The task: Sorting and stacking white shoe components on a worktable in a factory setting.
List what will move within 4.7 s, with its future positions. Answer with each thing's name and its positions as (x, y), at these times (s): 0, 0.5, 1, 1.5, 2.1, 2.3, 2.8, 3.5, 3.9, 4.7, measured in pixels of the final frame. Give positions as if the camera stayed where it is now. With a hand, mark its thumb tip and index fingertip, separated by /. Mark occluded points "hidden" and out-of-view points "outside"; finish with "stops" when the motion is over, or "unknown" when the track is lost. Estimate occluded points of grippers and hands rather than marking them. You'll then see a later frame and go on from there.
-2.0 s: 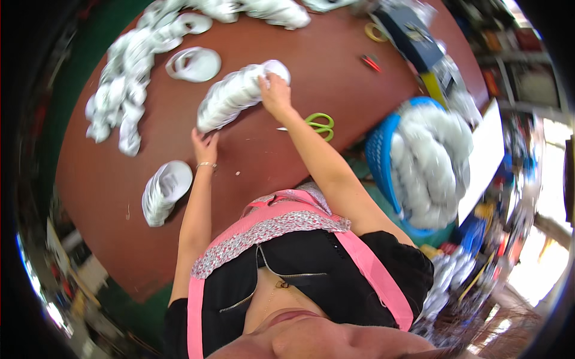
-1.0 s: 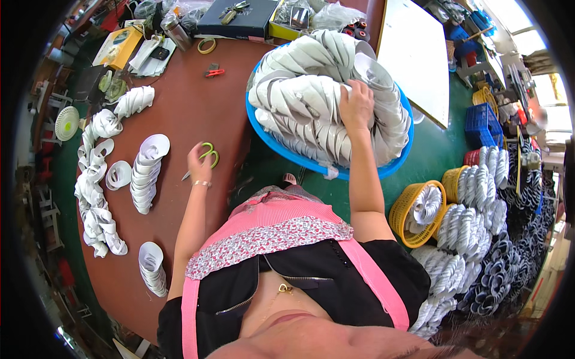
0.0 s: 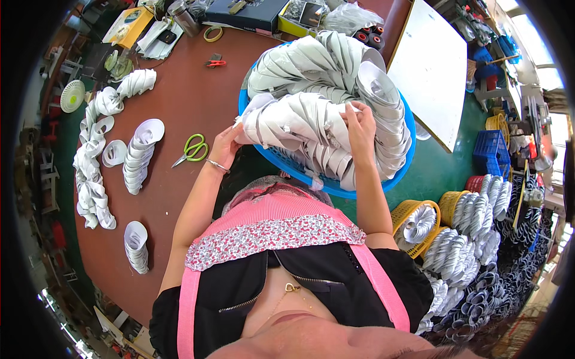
stack of white shoe uppers: (270, 121) (258, 131) (249, 139) (242, 142) (248, 144) (250, 144) (253, 148) (255, 149) (242, 154) (212, 167)
left hand: (239, 123)/(247, 121) (242, 138)/(239, 130) (242, 155)/(238, 143) (226, 152)/(222, 146) (240, 161)/(228, 152) (240, 158)/(233, 151) (235, 154)/(236, 153) (241, 161)/(245, 155) (240, 170)/(238, 159) (202, 184)/(207, 168)
right hand: (351, 106)/(352, 104) (274, 117)/(283, 108) (253, 159)/(272, 149) (253, 156)/(270, 153) (250, 166)/(262, 160) (249, 167)/(259, 160) (257, 166)/(264, 160) (258, 146)/(263, 159) (255, 149)/(261, 156) (232, 168)/(230, 164)

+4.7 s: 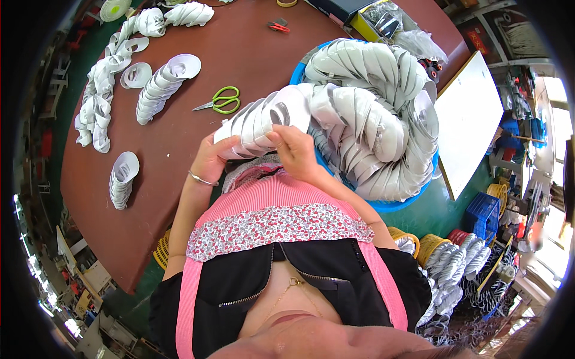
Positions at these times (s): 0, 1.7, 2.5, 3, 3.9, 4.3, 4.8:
stack of white shoe uppers: (263, 123) (152, 186) (124, 197) (136, 197) stops
stack of white shoe uppers: (364, 118) (364, 118) (364, 118) (364, 118) (343, 140) (333, 146) (324, 142)
left hand: (231, 137)/(239, 123) (146, 193)/(156, 186) (157, 238)/(162, 236) (208, 120)/(211, 119) (310, 120)/(316, 124) (304, 145)/(308, 135) (297, 144)/(299, 129)
right hand: (274, 133)/(272, 129) (167, 192)/(162, 189) (148, 200)/(143, 192) (278, 98)/(287, 86) (348, 139)/(364, 140) (326, 158)/(343, 154) (308, 155)/(321, 143)

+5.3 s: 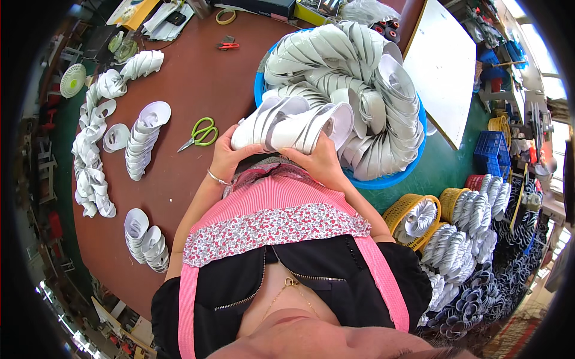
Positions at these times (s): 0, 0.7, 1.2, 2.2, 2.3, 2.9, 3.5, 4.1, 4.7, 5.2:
stack of white shoe uppers: (292, 127) (273, 122) (265, 117) (268, 120) (264, 122) (243, 117) (251, 117) (190, 163) (172, 177) (175, 174)
left hand: (262, 148)/(256, 127) (243, 148)/(243, 128) (235, 149)/(237, 132) (250, 160)/(237, 136) (250, 160)/(237, 136) (228, 158)/(214, 134) (237, 160)/(230, 136) (177, 181)/(188, 172) (168, 218)/(172, 216) (165, 266)/(155, 270)
right hand: (286, 153)/(293, 130) (277, 152)/(276, 127) (269, 148)/(261, 128) (274, 130)/(271, 121) (270, 132)/(267, 124) (276, 120)/(273, 107) (260, 130)/(266, 131) (201, 179)/(199, 171) (183, 173)/(189, 168) (181, 168)/(190, 160)

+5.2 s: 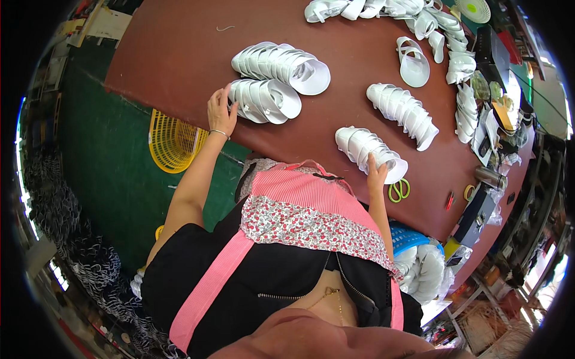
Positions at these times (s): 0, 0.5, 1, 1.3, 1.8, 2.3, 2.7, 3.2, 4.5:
stack of white shoe uppers: (370, 153) (371, 154) (375, 157) (377, 161) (382, 162) (400, 186) (388, 178) (382, 172) (355, 143)
left hand: (234, 101)/(227, 85) (262, 98)/(253, 80) (351, 139)/(353, 121) (360, 139)/(358, 120) (357, 144)/(359, 122) (314, 100)/(321, 87) (284, 96)/(286, 83) (273, 103)/(286, 89) (287, 78)/(284, 71)
right hand: (371, 155)/(372, 159) (368, 156)/(371, 156) (364, 155)/(366, 156) (362, 155)/(366, 155) (366, 161)/(372, 158) (382, 180)/(390, 174) (368, 172)/(373, 167) (361, 168)/(366, 163) (329, 146)/(337, 136)

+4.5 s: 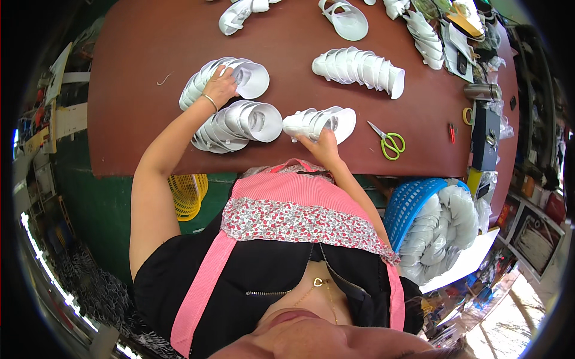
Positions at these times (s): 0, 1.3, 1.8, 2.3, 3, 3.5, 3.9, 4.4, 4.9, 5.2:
stack of white shoe uppers: (224, 82) (236, 83) stops
stack of white shoe uppers: (319, 124) (355, 106) stops
short stack of white shoe uppers: hidden (436, 247) (436, 247) (436, 244) (440, 240) (445, 224) (454, 227) (452, 224) (454, 209) (434, 183)
green-handled scissors: (388, 142) (377, 134) (429, 141) stops
left hand: (235, 94)/(230, 90) (297, 110)/(289, 100) (337, 133)/(333, 123) (420, 205)/(421, 204) (449, 216)/(438, 223) (441, 212)/(442, 206) (441, 225)/(453, 209) (437, 228)/(451, 214) (440, 208)/(445, 192) (421, 159)/(428, 163)
right hand: (300, 137)/(304, 125) (380, 147)/(387, 140) (458, 197)/(465, 203) (434, 236)/(438, 248) (443, 245)/(441, 239) (444, 230)/(444, 220) (448, 234)/(451, 223) (451, 236)/(445, 219) (449, 225)/(456, 212) (413, 192)/(434, 185)

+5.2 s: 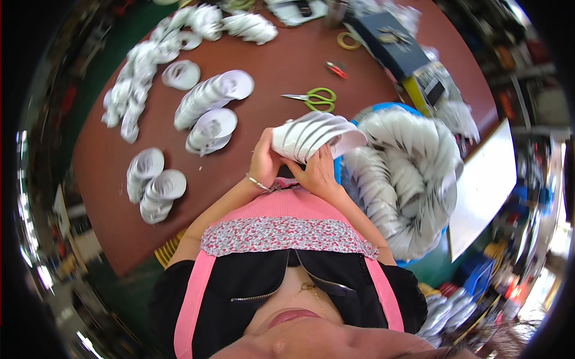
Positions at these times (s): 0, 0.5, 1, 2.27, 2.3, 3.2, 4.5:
short stack of white shoe uppers: (316, 136) (236, 115) (235, 131) (227, 123) (227, 123) (228, 118) (228, 118)
few white shoe uppers: hidden hidden hidden hidden hidden (446, 196) (427, 177)
left hand: (267, 129)/(288, 125) (191, 141)/(192, 144) (192, 149)/(203, 145) (211, 129)/(200, 121) (212, 130)/(201, 120) (205, 126)/(207, 111) (205, 126)/(207, 112)
right hand: (286, 163)/(302, 138) (221, 134)/(227, 117) (210, 139)/(224, 126) (274, 156)/(275, 154) (274, 156)/(276, 155) (426, 162)/(427, 161) (413, 178)/(425, 180)

